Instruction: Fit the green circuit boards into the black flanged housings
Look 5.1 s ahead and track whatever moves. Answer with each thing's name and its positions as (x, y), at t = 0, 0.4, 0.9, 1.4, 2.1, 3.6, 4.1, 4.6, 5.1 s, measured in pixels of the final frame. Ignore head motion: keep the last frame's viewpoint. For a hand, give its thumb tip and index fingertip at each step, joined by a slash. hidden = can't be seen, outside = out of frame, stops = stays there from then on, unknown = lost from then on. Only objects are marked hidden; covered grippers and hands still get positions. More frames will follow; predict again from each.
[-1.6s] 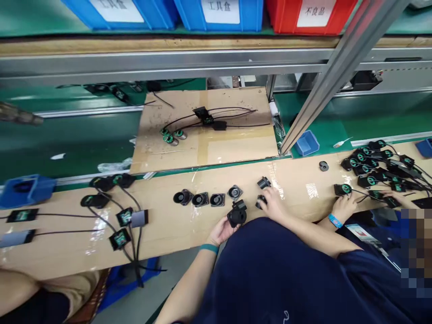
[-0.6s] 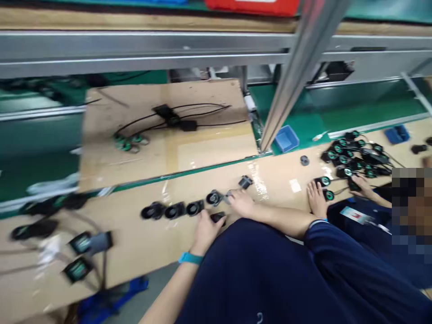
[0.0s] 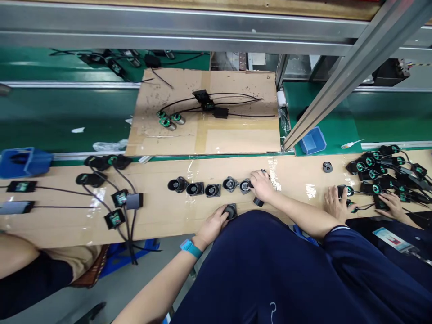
black flanged housing: (230, 212) (233, 203) (233, 201) (233, 200) (233, 200) (233, 200) (233, 200) hidden hidden
black flanged housing: (259, 201) (259, 201) (265, 193) (262, 187) (262, 190) (259, 187) (259, 187) hidden hidden
black flanged housing: (264, 174) (270, 177) (271, 178) (270, 177) (272, 175) (275, 173) (275, 173) hidden hidden
left hand: (230, 219)/(231, 217) (238, 211)/(233, 210) (267, 197)/(265, 195) (262, 196)/(264, 198) (259, 195)/(263, 196) (306, 203)/(309, 194) (146, 311)/(142, 303) outside outside
right hand: (250, 187)/(249, 181) (271, 172)/(272, 173) (277, 178)/(277, 175) (272, 180)/(271, 181) (270, 181)/(273, 177) (309, 179)/(306, 179) unknown

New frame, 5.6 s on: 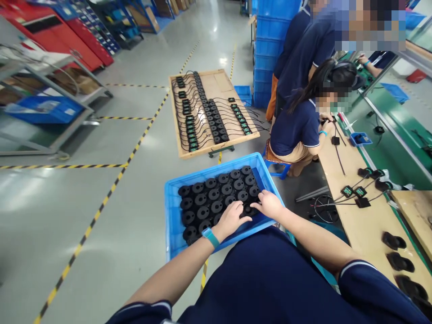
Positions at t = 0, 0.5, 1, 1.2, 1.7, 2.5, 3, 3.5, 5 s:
left hand: (248, 215)/(244, 214) (241, 202)/(243, 200) (242, 203)/(242, 202) (242, 203)/(242, 202) (245, 203)/(244, 201) (245, 197)/(239, 199) (238, 189)/(240, 187) (240, 189)/(241, 187) unknown
right hand: (253, 204)/(260, 200) (255, 194)/(254, 194) (252, 197)/(254, 190) (254, 198)/(256, 193) (250, 192)/(255, 188) (249, 184)/(249, 181) (249, 186)/(248, 180) (243, 176)/(248, 173) (310, 228)/(301, 233)

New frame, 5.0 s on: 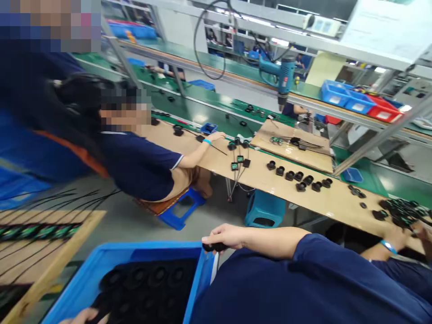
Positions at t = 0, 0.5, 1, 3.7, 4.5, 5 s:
stack of black round covers: (215, 246) (269, 226) (268, 221) hidden hidden hidden
right hand: (203, 241)/(211, 246) (261, 213)/(264, 223) (264, 208)/(258, 215) (262, 186)/(261, 184) outside outside

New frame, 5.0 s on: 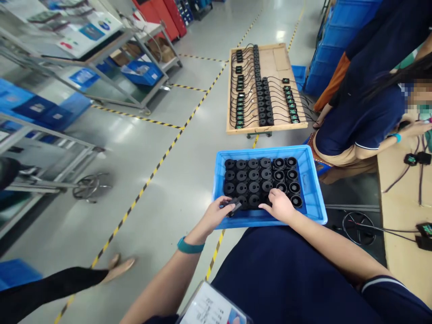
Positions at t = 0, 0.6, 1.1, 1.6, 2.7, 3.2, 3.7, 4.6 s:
black flanged housing: (234, 206) (282, 211) (416, 272) outside hidden hidden hidden outside
black round cover: hidden (293, 214) outside outside hidden hidden hidden hidden
left hand: (235, 205)/(234, 200) (285, 218)/(288, 208) (395, 269)/(410, 263) outside (257, 205)/(256, 203) (256, 193)/(252, 195) (252, 191)/(254, 190) (254, 178)/(259, 177)
right hand: (262, 203)/(270, 203) (282, 220)/(287, 216) outside/(424, 313) outside (265, 193)/(267, 189) (263, 180)/(268, 178) (266, 177)/(267, 175) (260, 167)/(259, 166)

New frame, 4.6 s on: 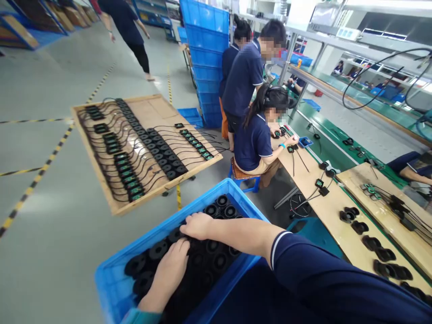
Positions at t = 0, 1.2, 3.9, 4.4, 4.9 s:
blue crate of black housings: (186, 261) (186, 261) (186, 261) (220, 231) (220, 235)
left hand: (186, 251)/(192, 244) (191, 228)/(182, 233) outside (197, 304)/(188, 313) (175, 311)/(170, 303)
right hand: (187, 232)/(186, 230) (207, 222)/(218, 213) unknown

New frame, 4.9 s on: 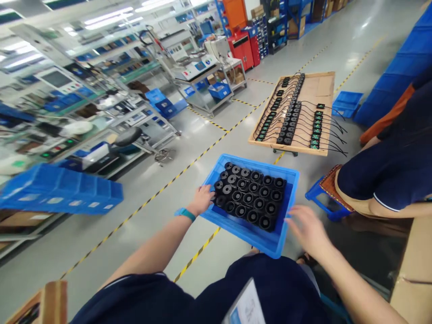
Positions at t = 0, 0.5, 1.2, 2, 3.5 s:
blue crate of black housings: (250, 202) (227, 192) stops
left hand: (212, 201)/(214, 197) (206, 200)/(207, 200) (212, 186)/(213, 189) (214, 183)/(216, 180) (223, 179)/(229, 177)
right hand: (266, 219)/(266, 214) (214, 206)/(217, 204) (221, 190)/(226, 188) (221, 184)/(225, 186) (229, 169)/(232, 169)

